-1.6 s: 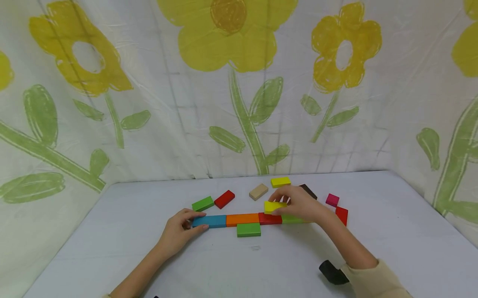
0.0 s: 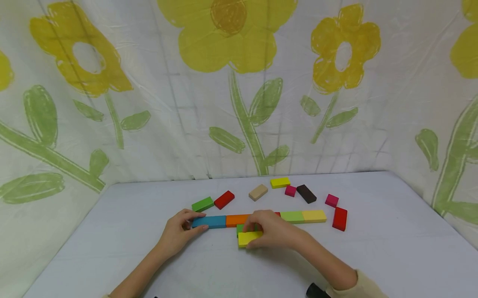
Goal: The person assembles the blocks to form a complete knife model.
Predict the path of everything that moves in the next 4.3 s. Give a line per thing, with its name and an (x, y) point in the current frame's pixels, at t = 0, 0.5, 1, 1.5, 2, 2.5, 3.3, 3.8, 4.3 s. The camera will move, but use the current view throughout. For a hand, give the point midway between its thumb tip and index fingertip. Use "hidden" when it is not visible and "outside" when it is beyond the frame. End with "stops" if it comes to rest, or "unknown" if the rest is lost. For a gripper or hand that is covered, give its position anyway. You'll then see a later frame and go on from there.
right hand: (242, 241) (242, 243) (241, 243) (241, 243) (241, 243) (241, 243) (241, 243) (248, 241) (269, 234)

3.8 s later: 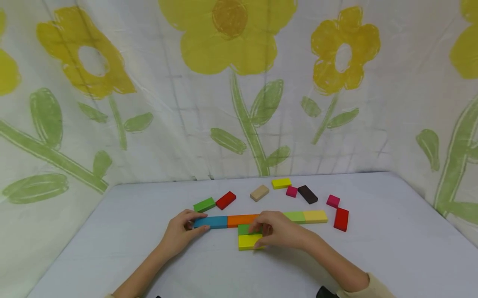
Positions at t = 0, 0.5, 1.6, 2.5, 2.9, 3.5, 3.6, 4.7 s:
red rectangular block: (341, 219) (341, 219) (341, 219) (344, 221) (343, 223) (339, 218) (337, 215) (289, 228)
right hand: (249, 241) (270, 234) (316, 214) (339, 220) (342, 223) (339, 219) (336, 217) (286, 230)

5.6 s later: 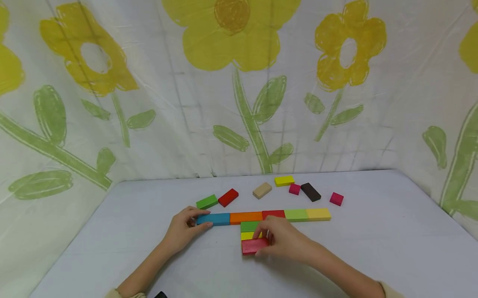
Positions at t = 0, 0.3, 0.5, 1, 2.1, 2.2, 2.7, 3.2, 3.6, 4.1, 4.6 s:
left hand: (207, 219) (207, 220) (208, 220) (208, 220) (209, 218) (210, 217) (235, 231) (243, 237) (243, 241) stops
right hand: (251, 246) (251, 249) (250, 251) (250, 252) (253, 248) (254, 246) (257, 242) (259, 238) (269, 221) (277, 192) (277, 177)

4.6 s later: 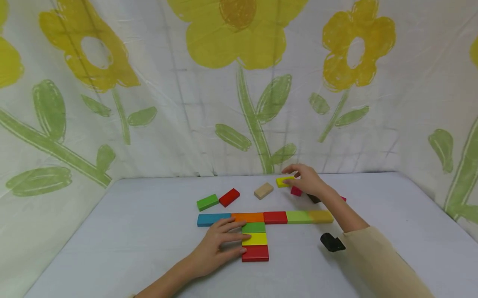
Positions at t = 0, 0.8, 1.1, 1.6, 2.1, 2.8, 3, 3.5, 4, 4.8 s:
yellow rectangular block: (285, 181) (286, 181) (286, 181) (287, 177) (286, 178) (281, 195) (281, 201) (278, 218) (277, 223) (277, 226)
right hand: (280, 178) (278, 182) (279, 181) (280, 178) (279, 179) (274, 197) (273, 204) (269, 220) (268, 225) (267, 230)

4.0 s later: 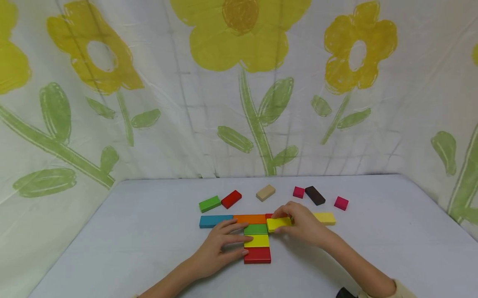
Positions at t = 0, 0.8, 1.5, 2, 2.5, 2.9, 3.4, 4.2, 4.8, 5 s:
right hand: (270, 227) (269, 231) (270, 233) (269, 233) (269, 233) (269, 232) (268, 227) (246, 201) (230, 197) (227, 199)

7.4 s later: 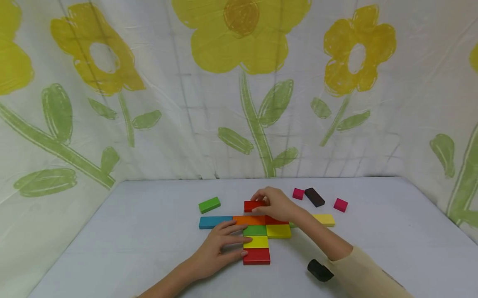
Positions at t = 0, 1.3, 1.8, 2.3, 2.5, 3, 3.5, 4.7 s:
red rectangular block: (255, 206) (277, 228) (282, 236) (281, 240) stops
right hand: (249, 208) (270, 230) (275, 237) (274, 241) (274, 243) (273, 242) (273, 243) (265, 217)

